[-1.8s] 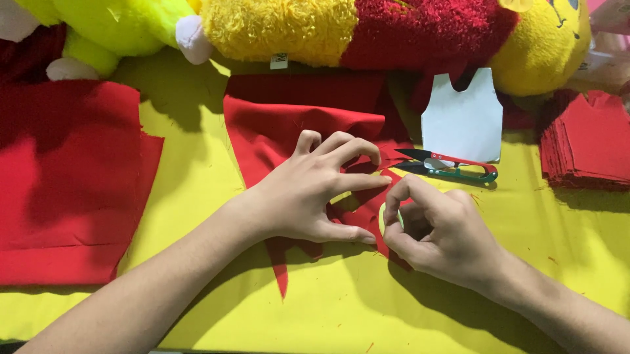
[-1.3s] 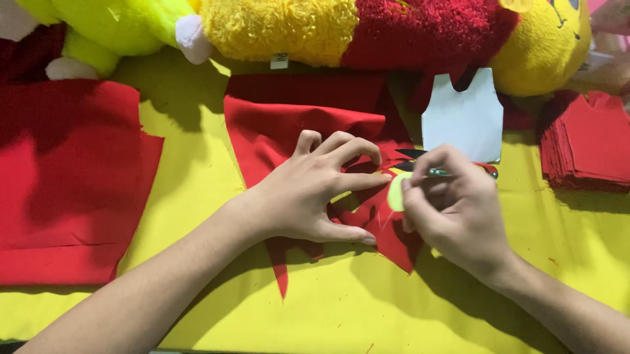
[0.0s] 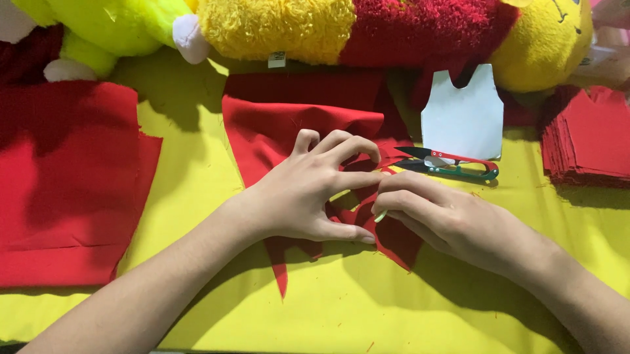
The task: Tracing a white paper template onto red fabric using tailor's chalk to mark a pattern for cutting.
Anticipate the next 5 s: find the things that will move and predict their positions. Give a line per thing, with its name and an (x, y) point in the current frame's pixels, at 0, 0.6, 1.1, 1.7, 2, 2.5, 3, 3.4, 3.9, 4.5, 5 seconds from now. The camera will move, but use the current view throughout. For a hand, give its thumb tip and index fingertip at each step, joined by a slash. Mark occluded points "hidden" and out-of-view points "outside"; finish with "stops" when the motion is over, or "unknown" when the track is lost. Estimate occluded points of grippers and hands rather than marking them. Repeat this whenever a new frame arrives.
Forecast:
round yellow tailor's chalk: (381, 215) (388, 200) (395, 194) (381, 200) (378, 197) (376, 200) (385, 204) (427, 179) (406, 188) (403, 186) (426, 175)
left hand: (374, 245)/(392, 187) (372, 247)/(387, 185) (374, 247)/(386, 186) (373, 246)/(389, 183) (373, 246)/(387, 185) (372, 246)/(388, 184) (373, 244)/(390, 184) (373, 246)/(392, 182) (374, 245)/(394, 181) (375, 243)/(393, 183) (386, 226)/(386, 190)
right hand: (390, 218)/(377, 214) (402, 198)/(382, 189) (397, 200)/(386, 175) (389, 205)/(396, 202) (386, 211)/(396, 207) (392, 213)/(399, 210) (404, 213)/(409, 212) (429, 183)/(449, 174) (416, 194)/(417, 181) (410, 196)/(417, 185) (437, 183)/(428, 171)

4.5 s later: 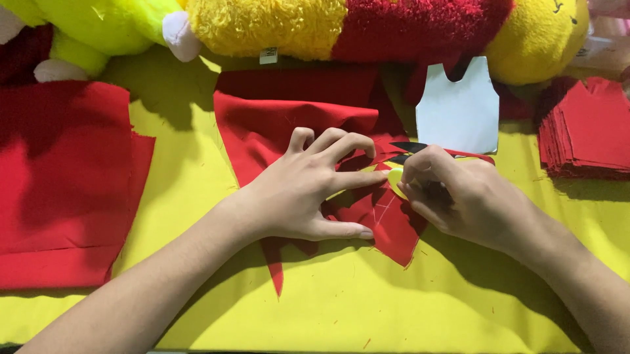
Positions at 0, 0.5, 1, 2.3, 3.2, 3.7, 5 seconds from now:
round yellow tailor's chalk: (399, 182) (422, 170) (421, 150) (410, 167) (392, 192) (382, 193) (434, 195)
small red fabric scrap: (389, 215) (394, 213) (392, 210) (392, 222) (388, 235) (388, 239) (391, 227)
left hand: (371, 239)/(388, 179) (382, 222)/(381, 186) (383, 192)/(372, 180) (382, 214)/(353, 209) (369, 236)/(375, 200) (368, 239)/(377, 197) (365, 235)/(387, 176)
right hand: (406, 191)/(413, 181) (433, 178)/(424, 166) (407, 204)/(402, 161) (400, 205)/(403, 185) (400, 203)/(393, 181) (393, 207)/(383, 184) (447, 197)/(436, 185)

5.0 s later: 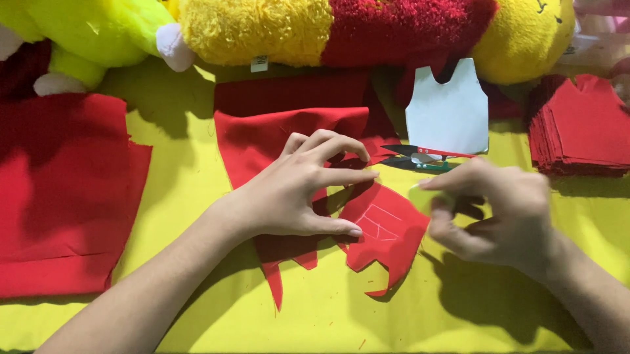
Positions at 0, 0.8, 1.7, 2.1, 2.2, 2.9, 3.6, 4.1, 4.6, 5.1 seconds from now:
round yellow tailor's chalk: (425, 197) (399, 169) (379, 165) (421, 183) (422, 190) (403, 212) (396, 206) (429, 168) (419, 162) (418, 175)
small red fabric scrap: (384, 229) (388, 238) (388, 245) (394, 241) (393, 237) (380, 235) (378, 235) (385, 233) (381, 232) (395, 232)
left hand: (358, 238)/(380, 179) (379, 231)/(379, 189) (368, 246)/(374, 212) (373, 261)/(385, 216) (383, 266)/(382, 214) (381, 250)/(398, 189) (381, 254)/(395, 189) (381, 253)/(391, 187) (376, 218)/(379, 192) (376, 235)/(385, 192)
right hand: (438, 199)/(427, 187) (406, 223)/(386, 181) (386, 213)/(371, 173) (425, 184)/(423, 162) (425, 195)/(429, 161) (413, 219)/(418, 208) (405, 217)/(411, 213) (432, 185)/(425, 172) (417, 222)/(410, 173) (433, 190)/(417, 182)

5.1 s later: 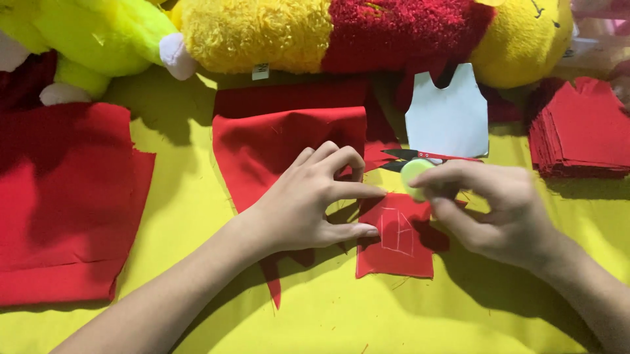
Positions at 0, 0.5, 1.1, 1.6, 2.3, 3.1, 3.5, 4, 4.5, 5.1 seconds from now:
round yellow tailor's chalk: (417, 178) (391, 208) (387, 210) (387, 216) (387, 212) (385, 214) (424, 171) (454, 169) (461, 173) (453, 197)
small red fabric scrap: (396, 235) (395, 237) (394, 239) (395, 239) (395, 239) (395, 239) (397, 234) (385, 197) (390, 188) (393, 211)
left hand: (377, 238)/(385, 195) (374, 239)/(387, 196) (374, 242)/(379, 203) (375, 243)/(374, 204) (374, 245)/(378, 203) (375, 244)/(376, 205) (374, 242)/(384, 192) (366, 182)/(347, 181) (382, 210)/(391, 169) (382, 219)/(377, 178)
right hand: (432, 193)/(416, 185) (416, 209)/(387, 199) (399, 210)/(369, 198) (393, 213)/(368, 212) (397, 207)/(372, 204) (393, 211)/(368, 207) (442, 160)/(415, 162) (459, 138)/(424, 135) (413, 181)/(413, 178) (403, 211)/(383, 217)

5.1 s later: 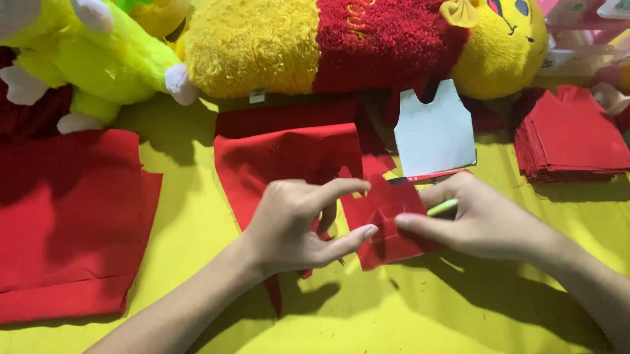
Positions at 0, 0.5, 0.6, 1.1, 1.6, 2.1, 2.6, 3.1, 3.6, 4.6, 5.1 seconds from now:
round yellow tailor's chalk: (442, 207) (423, 202) (412, 210) (397, 222) (397, 218) (396, 218) (396, 220) (409, 225) (412, 204) (397, 209) (387, 215)
small red fabric scrap: (386, 222) (388, 226) (387, 227) (382, 232) (383, 233) (380, 234) (380, 234) (382, 231) (377, 232) (380, 240) (377, 241)
left hand: (373, 230)/(367, 191) (372, 261)/(366, 220) (374, 260)/(366, 220) (378, 259)/(382, 206) (379, 260)/(382, 207) (379, 263)/(382, 209) (379, 261)/(382, 209) (378, 262)/(382, 205) (362, 265)/(378, 210) (373, 267)/(385, 205) (371, 270)/(379, 211)
right hand: (394, 222)/(378, 228) (419, 208)/(390, 157) (406, 221)/(384, 174) (387, 223)/(392, 219) (386, 217)/(391, 216) (386, 218)/(389, 216) (388, 223)/(392, 219) (396, 228)/(399, 226) (404, 200)/(393, 200) (388, 211)/(394, 194) (379, 219)/(382, 208)

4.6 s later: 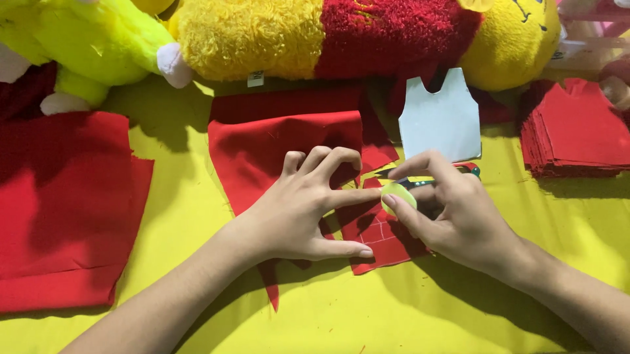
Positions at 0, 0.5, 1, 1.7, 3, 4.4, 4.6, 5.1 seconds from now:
round yellow tailor's chalk: (398, 200) (387, 206) (387, 209) (394, 202) (387, 205) (392, 207) stops
right hand: (388, 201)/(395, 184) (379, 209)/(383, 198) (379, 213)/(384, 201) (386, 200)/(397, 198) (378, 211)/(381, 197) (384, 212)/(390, 201) (381, 206)/(388, 195) (386, 208)/(397, 199)

